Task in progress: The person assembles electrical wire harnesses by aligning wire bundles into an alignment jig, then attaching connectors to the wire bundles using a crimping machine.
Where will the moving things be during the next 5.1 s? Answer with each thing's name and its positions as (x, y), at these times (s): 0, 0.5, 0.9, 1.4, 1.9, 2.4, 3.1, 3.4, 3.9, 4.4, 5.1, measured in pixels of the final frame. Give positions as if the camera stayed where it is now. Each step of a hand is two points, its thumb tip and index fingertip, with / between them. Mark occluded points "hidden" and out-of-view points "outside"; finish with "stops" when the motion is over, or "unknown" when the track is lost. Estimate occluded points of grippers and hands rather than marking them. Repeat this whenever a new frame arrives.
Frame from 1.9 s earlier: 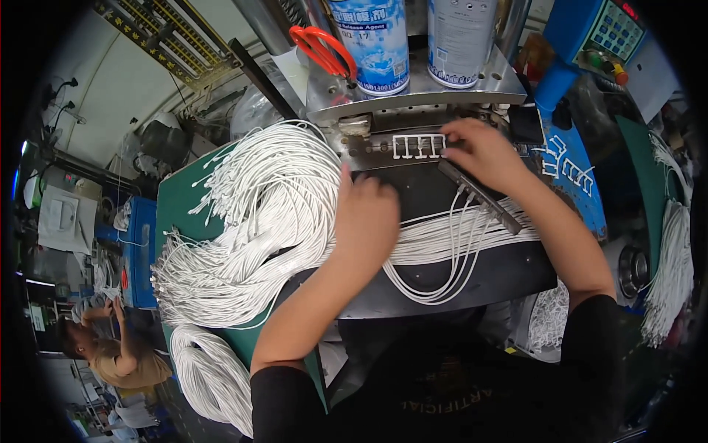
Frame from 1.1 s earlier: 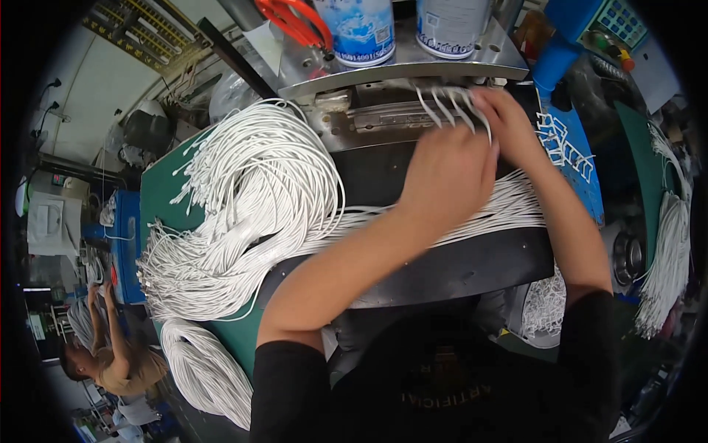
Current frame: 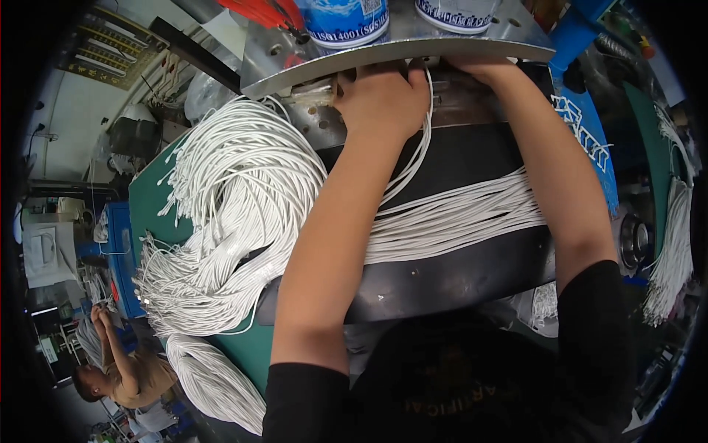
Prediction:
metal alignment jig bar: (399, 111) (399, 111) (399, 111) (399, 111) (399, 111) (399, 111) (399, 111) (399, 111) (399, 111) (399, 111) (443, 139)
bunch of four white cables: (413, 166) (435, 177) stops
bunch of four white cables: hidden hidden hidden hidden hidden (351, 269) (453, 178) (460, 168) (458, 306) (425, 300) (437, 311)
left hand: (415, 66)/(380, 46) (455, 229)/(449, 186) (341, 316)/(340, 274) (359, 417)/(358, 422) outside (323, 359)/(317, 341) (414, 239)/(410, 234) (438, 244)/(429, 248) (554, 276)/(550, 282) (458, 199)/(465, 191) (483, 214)/(486, 210)
right hand: (424, 42)/(423, 29) (446, 104)/(451, 81) (533, 286)/(528, 242) (511, 438)/(532, 421) (498, 425)/(509, 404) (403, 347)/(394, 325) (494, 251)/(503, 222) (510, 256)/(519, 225) (562, 229)/(541, 204) (453, 120)/(455, 95) (494, 172)/(468, 149)

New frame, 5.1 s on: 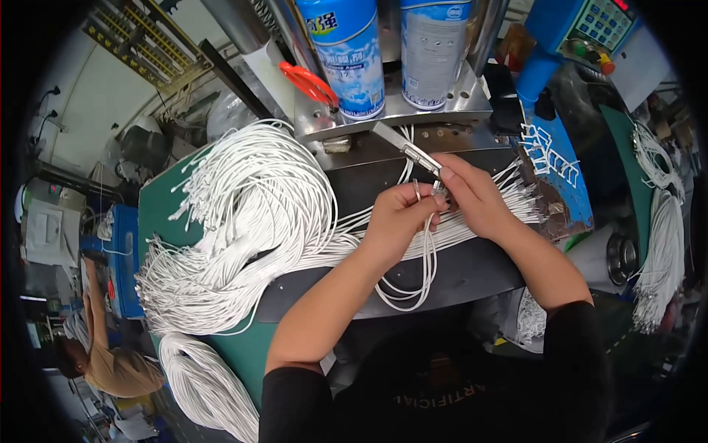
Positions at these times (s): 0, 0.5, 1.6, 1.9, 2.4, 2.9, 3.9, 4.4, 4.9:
metal alignment jig bar: hidden hidden hidden hidden hidden (391, 131) (379, 150) stops
metal alignment jig bar: (414, 152) (426, 165) (450, 182) (459, 189) (459, 189) (459, 189) (459, 189) (459, 183) hidden
bunch of four white cables: (406, 172) (406, 172) (406, 172) (406, 197) (394, 187) (387, 188) hidden hidden hidden
bunch of four white cables: (418, 297) (421, 299) (429, 295) (430, 293) (430, 293) (430, 293) (430, 293) (432, 289) (401, 108)
left hand: (441, 198)/(445, 197) (419, 189)/(424, 188) (399, 164)/(402, 161) (412, 132)/(417, 134) (398, 142)/(405, 141) (394, 132)/(402, 137) (364, 185)/(352, 194) (467, 233)/(462, 223) (422, 121)/(415, 129)
right hand: (446, 170)/(431, 159) (440, 188)/(433, 169) (461, 202)/(460, 182) (455, 163)/(450, 158) (432, 109)/(434, 102) (423, 58)/(424, 44) (390, 74)/(386, 80) (493, 207)/(495, 193) (413, 90)/(414, 78)

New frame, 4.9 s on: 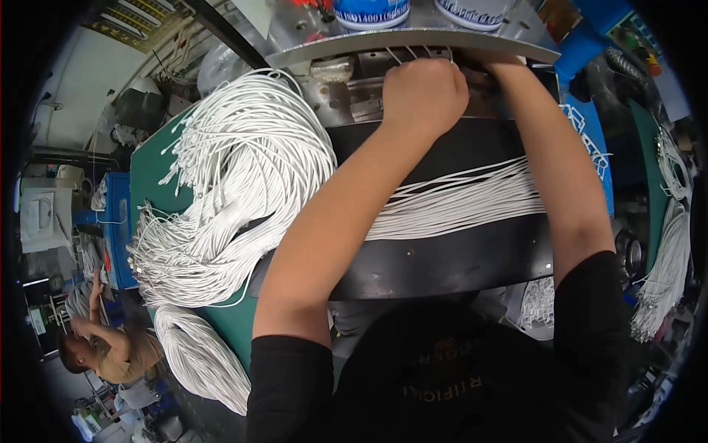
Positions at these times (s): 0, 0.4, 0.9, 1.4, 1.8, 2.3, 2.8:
bunch of four white cables: (423, 58) (421, 154) (421, 150) (413, 156) stops
left hand: (457, 73)/(446, 83) (420, 53)/(394, 44) (433, 51)/(401, 33) (446, 212)/(437, 169) (339, 286)/(333, 240) (328, 305)/(327, 265) (443, 239)/(455, 212)
right hand: (442, 36)/(443, 24) (432, 40)/(437, 26) (435, 31)/(437, 18) (459, 107)/(466, 95) (528, 273)/(521, 231) (527, 292)/(524, 251) (501, 302)/(505, 286)

